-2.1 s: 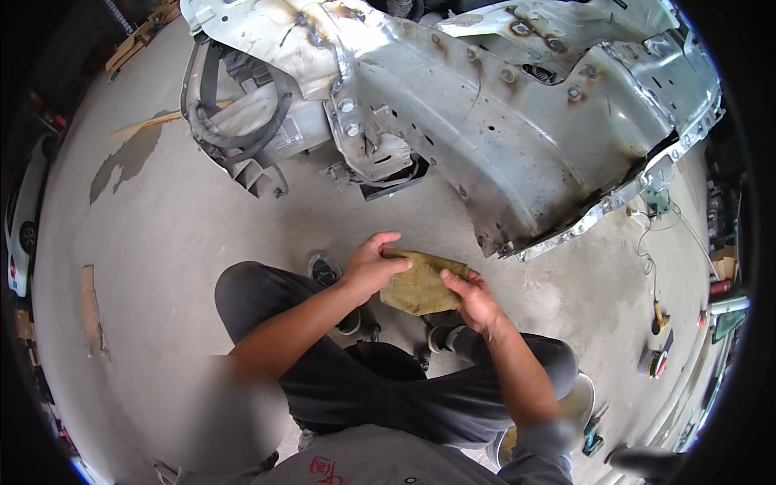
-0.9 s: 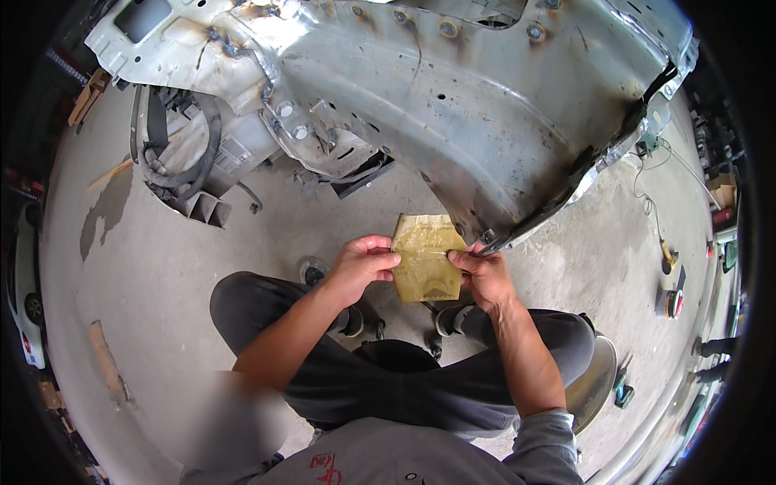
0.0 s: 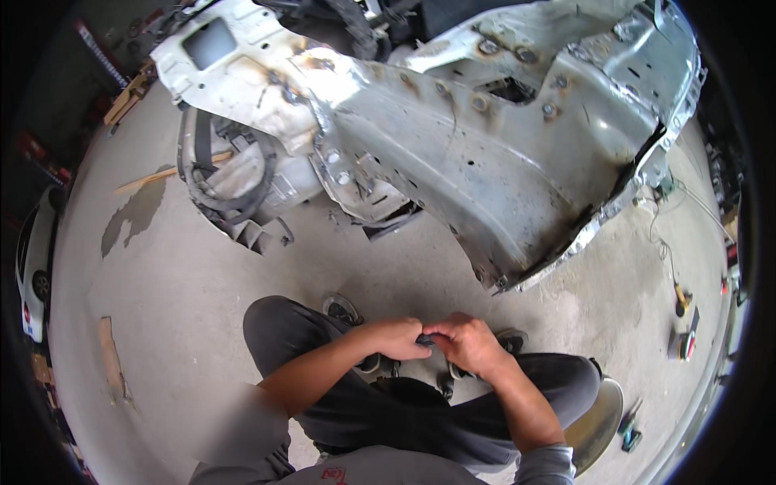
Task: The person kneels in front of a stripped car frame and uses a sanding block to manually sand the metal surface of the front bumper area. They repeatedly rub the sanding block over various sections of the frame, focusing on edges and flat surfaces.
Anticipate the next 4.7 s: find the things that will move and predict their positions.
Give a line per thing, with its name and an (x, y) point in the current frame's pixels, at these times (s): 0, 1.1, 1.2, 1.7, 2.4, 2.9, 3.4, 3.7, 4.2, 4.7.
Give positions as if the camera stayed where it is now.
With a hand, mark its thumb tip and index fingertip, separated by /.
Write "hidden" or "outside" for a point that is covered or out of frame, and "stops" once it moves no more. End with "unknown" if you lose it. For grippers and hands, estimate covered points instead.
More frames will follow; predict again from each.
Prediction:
yellow and black sandpaper sheet: (426, 338) (461, 194) (454, 196) (391, 144) (404, 126) (441, 195) (489, 215) (486, 184) (516, 214) (512, 211)
left hand: (426, 356)/(417, 339) (479, 225)/(477, 167) (467, 217)/(466, 158) (418, 164)/(395, 116) (433, 159)/(423, 120) (446, 215)/(464, 166) (490, 253)/(514, 205) (494, 216)/(503, 172) (523, 256)/(526, 211) (520, 248)/(527, 191)
right hand: (435, 341)/(427, 331) (458, 341)/(468, 310) (457, 339)/(466, 307) (451, 342)/(459, 313) (453, 346)/(460, 320) (451, 349)/(457, 321) (448, 352)/(453, 326) stops

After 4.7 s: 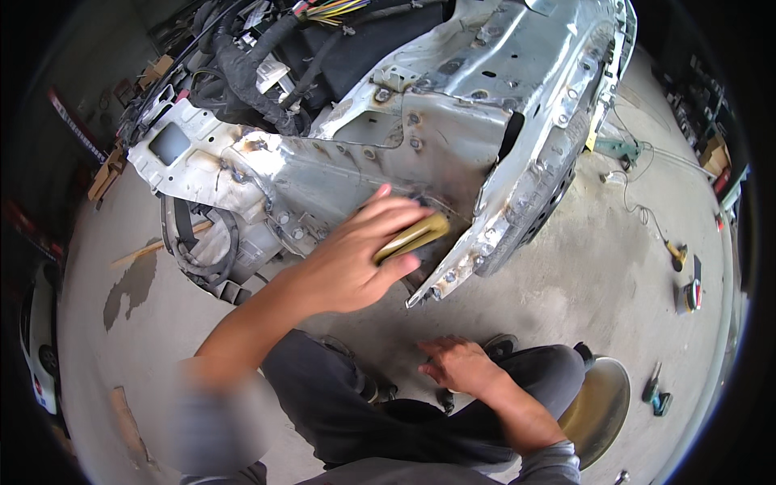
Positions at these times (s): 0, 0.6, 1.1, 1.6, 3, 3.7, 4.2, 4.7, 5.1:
yellow and black sandpaper sheet: (413, 234) (406, 255) (408, 266) (403, 270) (361, 220) (425, 223) (433, 226) (444, 233) (320, 180)
left hand: (422, 263)/(429, 213) (415, 287)/(433, 235) (422, 301)/(434, 246) (416, 308)/(429, 253) (378, 247)/(375, 209) (430, 244)/(430, 207) (434, 250)/(446, 213) (443, 269)/(461, 228) (329, 194)/(326, 169)

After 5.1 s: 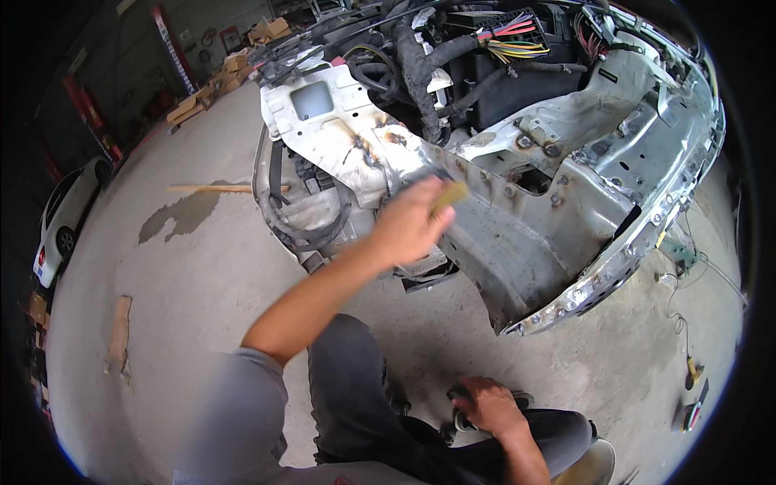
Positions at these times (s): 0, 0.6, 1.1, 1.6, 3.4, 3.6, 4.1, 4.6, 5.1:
yellow and black sandpaper sheet: (445, 195) (426, 177) (440, 223) (490, 305) (493, 239) (507, 304) (496, 272) (421, 276) (459, 266)
left hand: (451, 211)/(451, 187) (435, 196)/(435, 168) (453, 242)/(443, 203) (492, 323)/(506, 287) (489, 260)/(505, 229) (494, 327)/(531, 299) (486, 295)/(518, 264) (433, 300)/(444, 261) (473, 288)/(478, 251)

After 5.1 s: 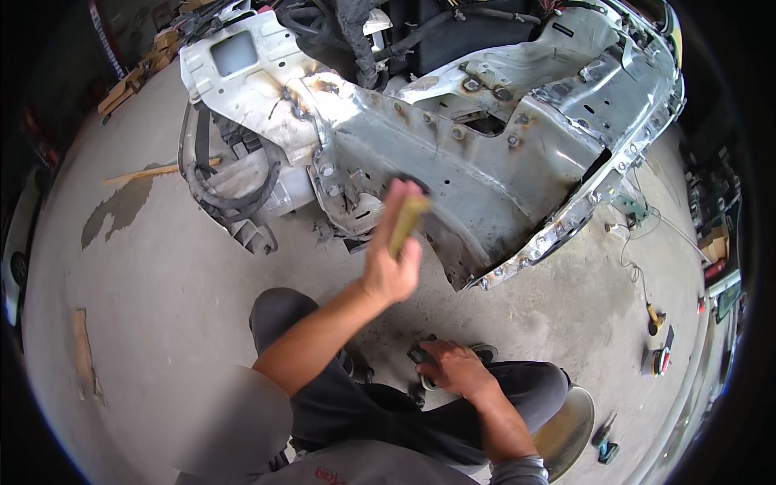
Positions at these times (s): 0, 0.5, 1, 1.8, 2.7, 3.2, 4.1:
yellow and black sandpaper sheet: (407, 219) (480, 262) (501, 236) (408, 217) (379, 203) (445, 240) (406, 222)
left hand: (425, 243)/(426, 201) (478, 299)/(500, 259) (503, 268)/(514, 227) (421, 234)/(414, 197) (413, 218)/(391, 194) (452, 251)/(434, 207) (420, 234)/(399, 198)

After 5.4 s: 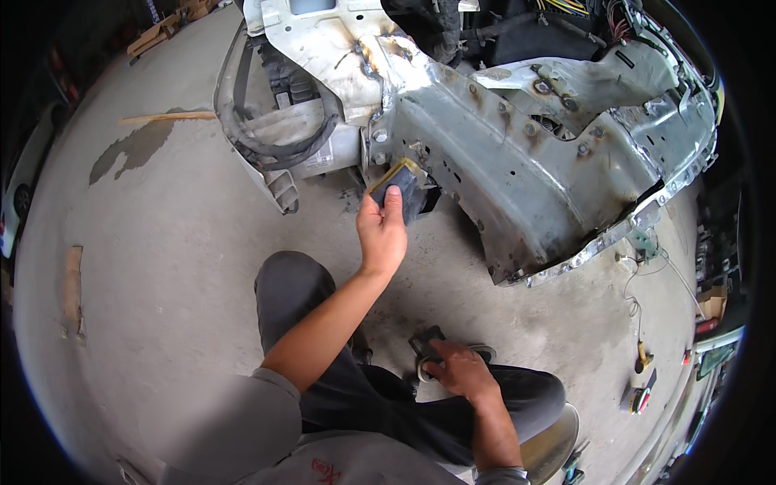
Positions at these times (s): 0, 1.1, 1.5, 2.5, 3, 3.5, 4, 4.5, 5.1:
yellow and black sandpaper sheet: (399, 190) (428, 175) (394, 163) (605, 383) (469, 437) (477, 434) (486, 431) (496, 426) (587, 435)
left hand: (393, 187)/(395, 183) (437, 201)/(428, 164) (412, 182)/(400, 154) (450, 303)/(459, 289) (429, 306)/(431, 299) (408, 317)/(405, 305) (391, 316)/(390, 304) (396, 313)/(395, 303) (461, 321)/(468, 310)
right hand: (425, 368)/(435, 343) (425, 369)/(432, 344) (423, 369)/(429, 345) (604, 386)/(607, 384) (470, 426)/(467, 426) (476, 408)/(477, 408) (467, 404)/(469, 398) (505, 422)/(500, 415) (586, 438)/(592, 433)

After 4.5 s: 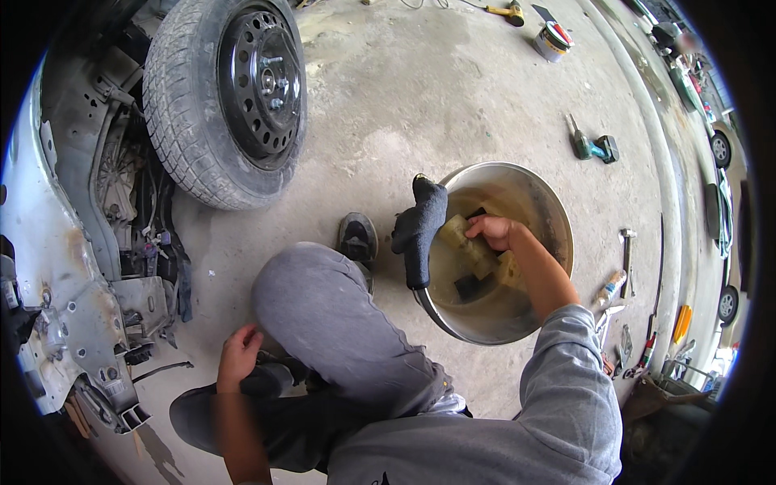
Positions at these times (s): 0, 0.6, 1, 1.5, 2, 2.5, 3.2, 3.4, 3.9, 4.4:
yellow and black sandpaper sheet: (467, 246) (528, 178) (230, 281) (247, 317) (229, 313) (153, 235) (143, 211) (140, 209) (172, 335) (168, 325)
left hand: (259, 335)/(255, 327) (248, 313)/(244, 295) (205, 312)/(233, 284) (226, 323)/(222, 313) (230, 345)/(222, 335) (222, 332)/(221, 321) (227, 356)/(225, 341) (220, 355)/(218, 341) (238, 351)/(234, 336) (241, 344)/(237, 331)
right hand: (465, 235)/(456, 232) (532, 184)/(532, 166) (223, 250)/(215, 241) (248, 294)/(246, 285) (223, 304)/(225, 293) (125, 233)/(146, 221) (114, 215)/(137, 199) (116, 216)/(136, 200) (147, 331)/(164, 319) (137, 318)/(157, 305)

